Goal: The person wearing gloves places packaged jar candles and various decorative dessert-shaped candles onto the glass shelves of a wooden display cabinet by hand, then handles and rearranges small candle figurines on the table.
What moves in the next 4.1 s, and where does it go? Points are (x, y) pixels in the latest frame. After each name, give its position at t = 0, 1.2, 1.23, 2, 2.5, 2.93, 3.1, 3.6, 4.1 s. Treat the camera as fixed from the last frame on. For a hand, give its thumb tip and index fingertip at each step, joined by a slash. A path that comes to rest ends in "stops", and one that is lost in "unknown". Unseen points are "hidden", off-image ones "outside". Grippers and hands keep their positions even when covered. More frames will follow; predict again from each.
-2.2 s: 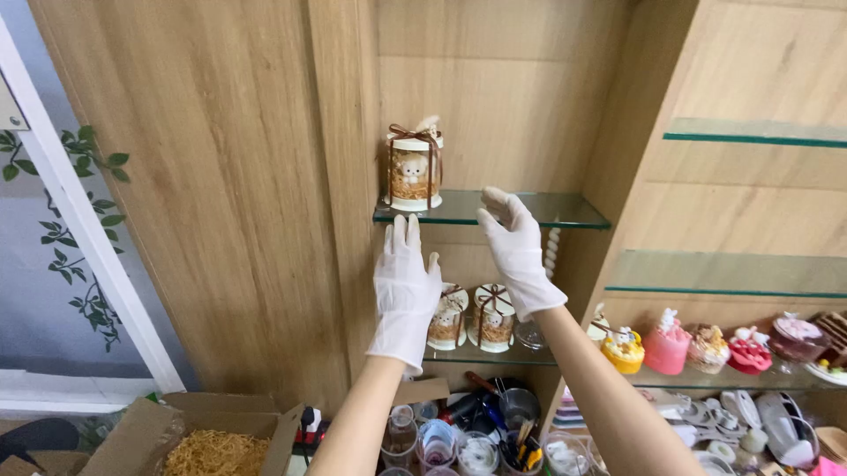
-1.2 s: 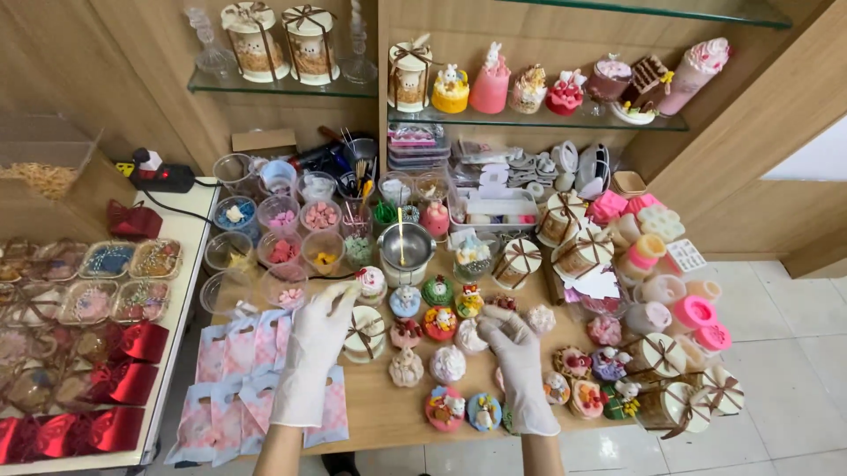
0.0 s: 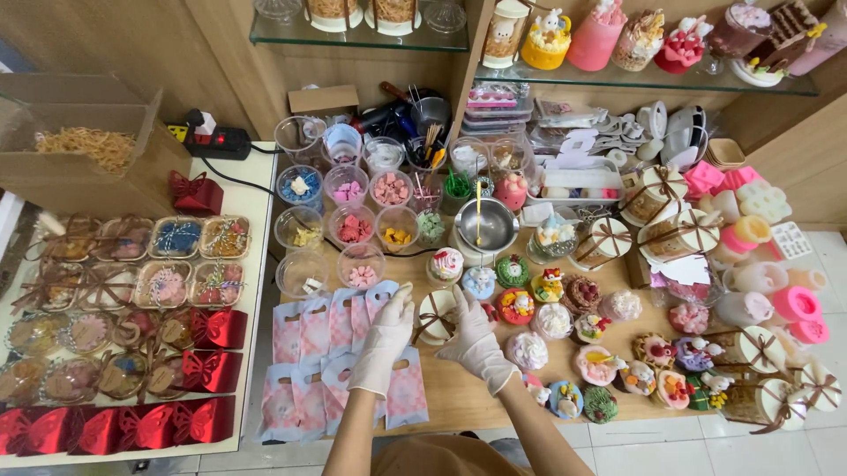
bear candle jar with brown ribbon: (438, 317) (530, 196) (536, 184) (557, 190) (489, 314) (438, 330) (425, 322) (432, 323) (422, 325)
left hand: (412, 305)/(410, 284) (472, 194)/(507, 186) (475, 187)/(511, 178) (492, 197)/(529, 179) (442, 300)/(468, 287) (374, 369)/(382, 357) (371, 377)/(382, 362) (367, 347)/(378, 333) (486, 297)/(486, 272)
right hand: (437, 358)/(459, 284) (546, 190)/(575, 89) (570, 171)/(589, 78) (594, 280)/(652, 132) (487, 362)/(505, 296) (419, 345)/(456, 314) (409, 331)/(452, 308) (417, 334)/(472, 309) (625, 308)/(646, 285)

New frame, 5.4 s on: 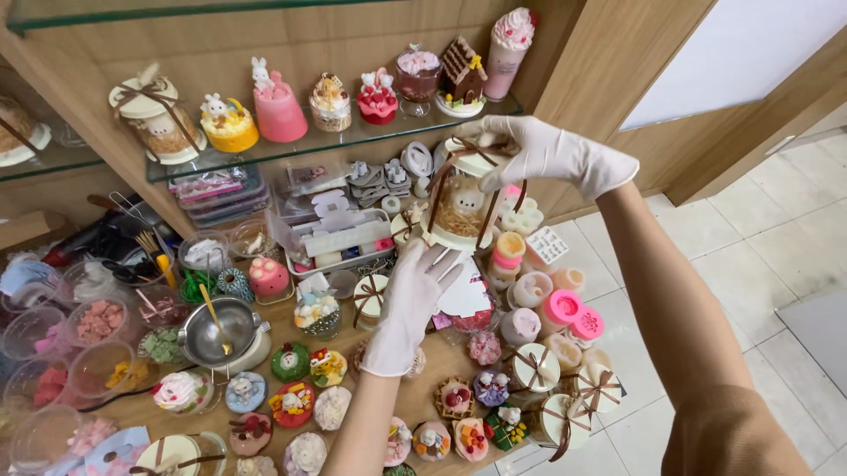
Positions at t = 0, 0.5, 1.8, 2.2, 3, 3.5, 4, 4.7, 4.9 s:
bear candle jar with brown ribbon: (466, 196) (364, 171) outside outside outside outside outside outside outside
left hand: (417, 242)/(430, 233) (302, 234)/(347, 207) outside outside outside outside outside outside outside
right hand: (487, 194)/(456, 129) (367, 171)/(315, 73) outside outside outside outside outside outside unknown

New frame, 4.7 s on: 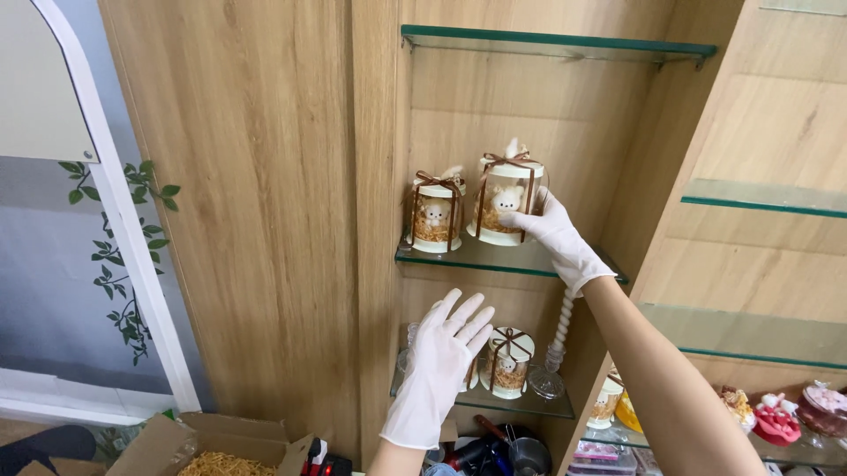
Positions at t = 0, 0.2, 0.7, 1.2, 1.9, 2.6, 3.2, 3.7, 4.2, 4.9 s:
bear candle jar with brown ribbon: (506, 200) (500, 176) (483, 170) outside outside outside outside outside stops
left hand: (441, 302)/(459, 289) (443, 283)/(461, 269) (431, 255)/(444, 244) (404, 158)/(419, 149) (417, 93)/(442, 92) (428, 98)/(446, 99) (421, 119)/(440, 123) (415, 121)/(438, 128) (414, 126)/(436, 131) (417, 172)/(436, 169)
right hand: (503, 218)/(512, 197) (501, 198)/(506, 167) (482, 192)/(489, 159) (503, 29)/(515, 1) outside outside outside/(463, 4) (428, 1)/(468, 7) (429, 1)/(466, 12) (482, 114)/(487, 107)

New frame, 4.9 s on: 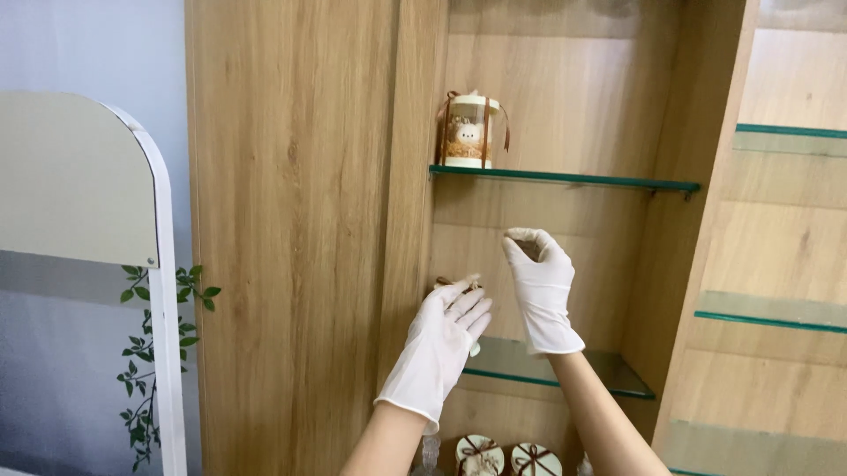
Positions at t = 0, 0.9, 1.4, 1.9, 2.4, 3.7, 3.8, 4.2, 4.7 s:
bear candle jar with brown ribbon: (459, 317) (463, 310) (524, 273) (613, 128) (557, 148) (543, 143) (543, 145) (549, 141) (555, 150)
left hand: (451, 289)/(467, 286) (443, 367)/(439, 352) (472, 314)/(481, 313) (517, 252)/(526, 252) (514, 267)/(520, 267) (513, 278)/(517, 278) (511, 280)/(517, 278) (510, 280)/(516, 281) (505, 286)/(511, 287)
right hand: (508, 240)/(511, 234) (448, 322)/(476, 302) (503, 283)/(523, 257) (555, 142)/(591, 131) (518, 159)/(571, 153) (505, 165)/(560, 151) (506, 165)/(561, 151) (511, 163)/(566, 148) (514, 177)/(566, 172)

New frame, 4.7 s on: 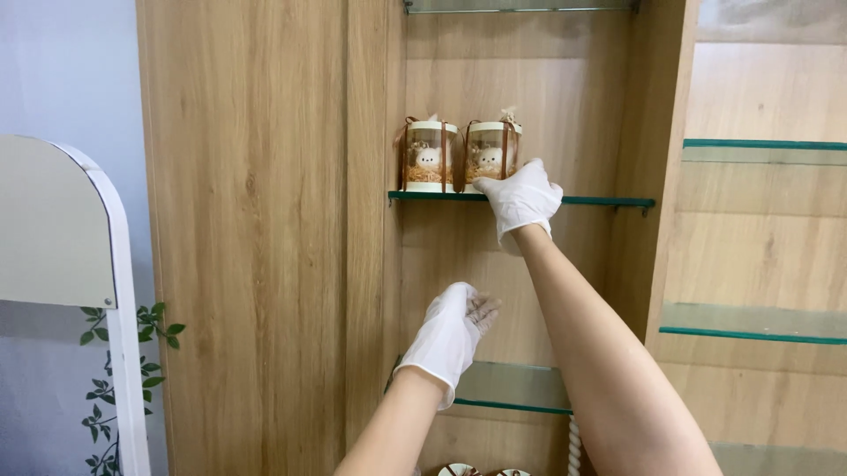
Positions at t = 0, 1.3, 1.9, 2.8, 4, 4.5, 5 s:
left hand: (467, 291)/(474, 292) outside outside unknown
right hand: (472, 183)/(523, 176) outside unknown

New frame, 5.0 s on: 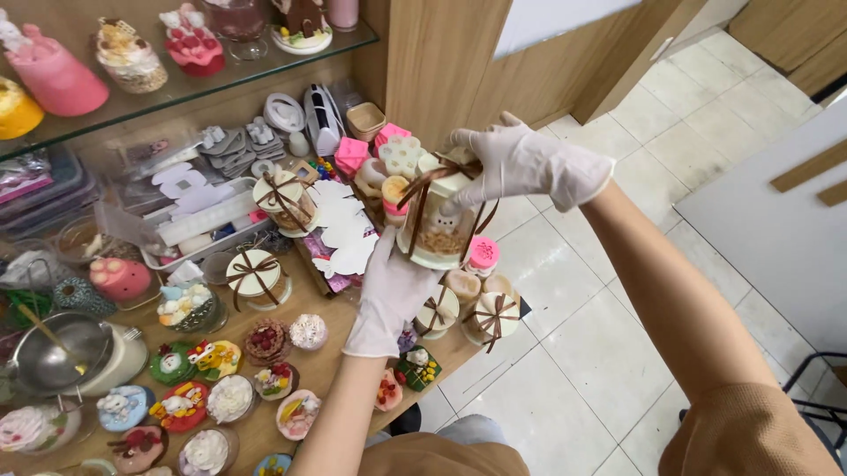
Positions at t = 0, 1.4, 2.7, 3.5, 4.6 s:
bear candle jar with brown ribbon: (441, 214) outside hidden hidden hidden
left hand: (396, 228)/(426, 215) outside unknown
right hand: (452, 218)/(448, 151) outside unknown

